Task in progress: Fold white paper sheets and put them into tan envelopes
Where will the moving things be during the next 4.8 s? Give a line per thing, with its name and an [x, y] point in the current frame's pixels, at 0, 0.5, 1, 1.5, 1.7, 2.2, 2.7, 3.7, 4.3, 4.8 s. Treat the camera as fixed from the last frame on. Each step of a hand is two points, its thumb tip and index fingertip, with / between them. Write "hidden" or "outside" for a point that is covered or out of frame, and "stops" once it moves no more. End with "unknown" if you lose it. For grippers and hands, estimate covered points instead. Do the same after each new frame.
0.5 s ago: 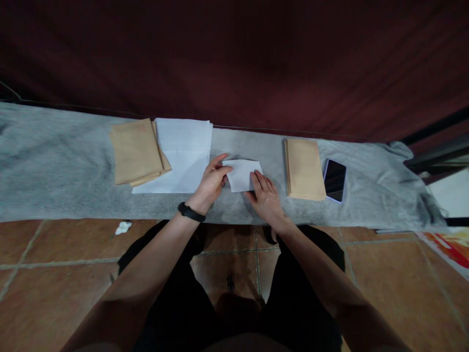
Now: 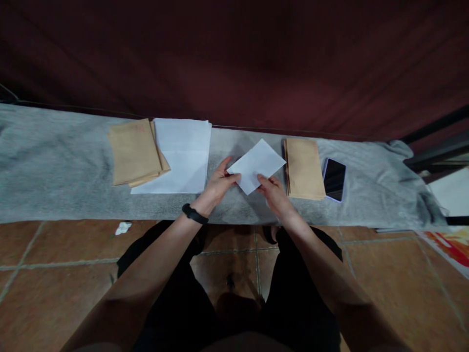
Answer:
folded white paper sheet: [256, 166] [249, 180] [250, 179] [250, 175] [249, 174] [247, 178] [247, 179] [252, 176] [248, 178] [248, 180]
left hand: [242, 176]/[234, 157] [231, 176]/[229, 151] [245, 184]/[246, 168] [251, 197]/[251, 179] [246, 195]/[246, 177] [243, 196]/[237, 176] [248, 210]/[242, 187] [252, 221]/[240, 197] stops
right hand: [260, 174]/[257, 175] [269, 178]/[270, 166] [269, 176]/[267, 165] [248, 184]/[245, 171] [245, 189]/[244, 174] [249, 189]/[249, 174] [249, 188]/[248, 173] [233, 182]/[228, 173] [234, 196]/[230, 185] [252, 209]/[253, 190]

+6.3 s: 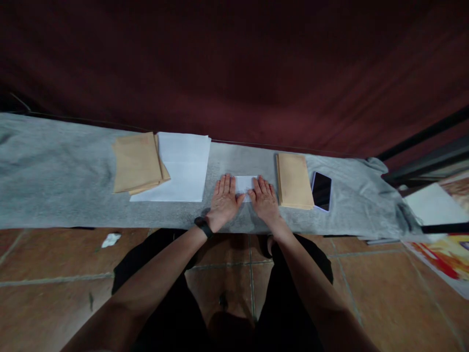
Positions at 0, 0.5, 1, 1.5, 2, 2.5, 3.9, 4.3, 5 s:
left hand: [243, 195]/[234, 178] [242, 204]/[241, 187] [245, 217]/[239, 193] [242, 206]/[230, 187] [240, 193]/[231, 177] [243, 218]/[237, 195] [244, 226]/[234, 205] [226, 205]/[226, 198] [150, 178]/[117, 172]
right hand: [251, 192]/[254, 179] [251, 193]/[255, 179] [250, 193]/[255, 179] [250, 193]/[255, 179] [250, 193]/[255, 179] [250, 192]/[255, 179] [230, 197]/[226, 187] [230, 195]/[228, 182] unknown

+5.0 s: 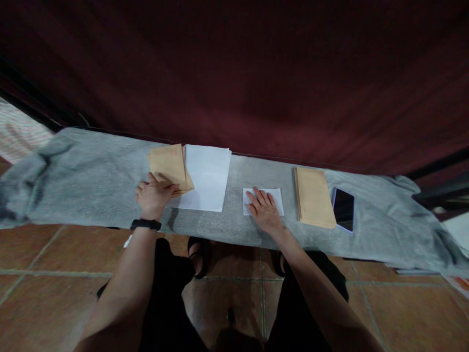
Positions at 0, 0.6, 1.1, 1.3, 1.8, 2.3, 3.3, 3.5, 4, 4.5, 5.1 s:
folded white paper sheet: [264, 201] [264, 201] [273, 197] [273, 197] [273, 197] [273, 197] [273, 197] [273, 197] [273, 197] [273, 197] [263, 201]
tan envelope: [167, 167] [195, 169] [235, 170] [234, 175] [234, 181] [225, 198] [228, 199] [229, 197] [239, 211] [234, 206] [217, 195]
left hand: [178, 187]/[152, 180] [191, 177]/[183, 177] [240, 197]/[232, 198] [242, 199]/[232, 201] [246, 205]/[245, 205] [250, 221]/[260, 195] [242, 214]/[251, 185] [243, 213]/[247, 181] [248, 229]/[264, 202] [240, 220]/[255, 195] [226, 209]/[228, 177]

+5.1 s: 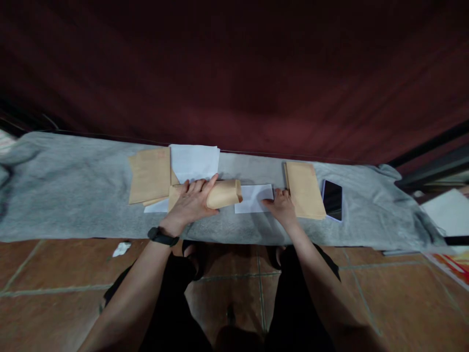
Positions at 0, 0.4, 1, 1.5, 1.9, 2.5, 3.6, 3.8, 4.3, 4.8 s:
tan envelope: [205, 196] [202, 195] [202, 194] [215, 194] [224, 196] [227, 195] [248, 177] [248, 180] [246, 189] [247, 189]
left hand: [216, 210]/[215, 176] [213, 210]/[212, 175] [215, 209]/[212, 174] [226, 212]/[226, 175] [234, 215]/[237, 179] [236, 212]/[239, 178] [251, 202]/[246, 191] [248, 205]/[243, 191] [236, 209]/[234, 190] [255, 198]/[258, 187]
right hand: [264, 201]/[274, 192] [267, 197]/[270, 197] [265, 194]/[265, 193] [259, 191]/[257, 199] [251, 196]/[247, 198] [257, 194]/[262, 186] [261, 200]/[263, 195] [264, 205]/[265, 196] [249, 207]/[248, 192] [250, 207]/[249, 194]

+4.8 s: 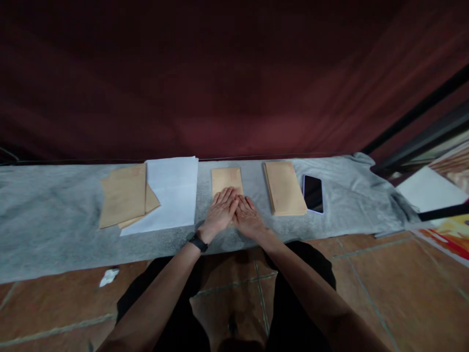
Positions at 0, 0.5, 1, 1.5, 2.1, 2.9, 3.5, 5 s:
left hand: [236, 204]/[238, 191] [237, 180]/[237, 169] [238, 210]/[240, 195] [232, 231]/[239, 222] [225, 233]/[234, 227] [222, 234]/[230, 229] [219, 235]/[228, 227] [238, 204]/[242, 192]
right hand: [233, 214]/[231, 200] [243, 206]/[232, 203] [245, 202]/[238, 196] [242, 207]/[233, 205] [227, 218]/[220, 212] [219, 191]/[219, 180] [227, 228]/[222, 217] [238, 226]/[233, 226]

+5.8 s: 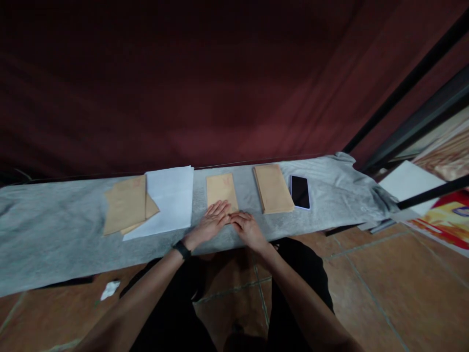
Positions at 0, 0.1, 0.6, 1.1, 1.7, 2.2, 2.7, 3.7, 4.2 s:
left hand: [227, 218]/[230, 207] [224, 228]/[227, 215] [215, 224]/[222, 219] [220, 239]/[222, 223] [226, 247]/[218, 226] [221, 249]/[220, 225] [226, 250]/[217, 226] [214, 239]/[215, 224] [236, 223]/[235, 210]
right hand: [232, 224]/[227, 224] [233, 223]/[228, 222] [233, 219]/[229, 220] [224, 237]/[220, 224] [239, 233]/[236, 221] [219, 237]/[218, 225] [229, 234]/[227, 221] [227, 235]/[226, 221] [233, 235]/[230, 221]

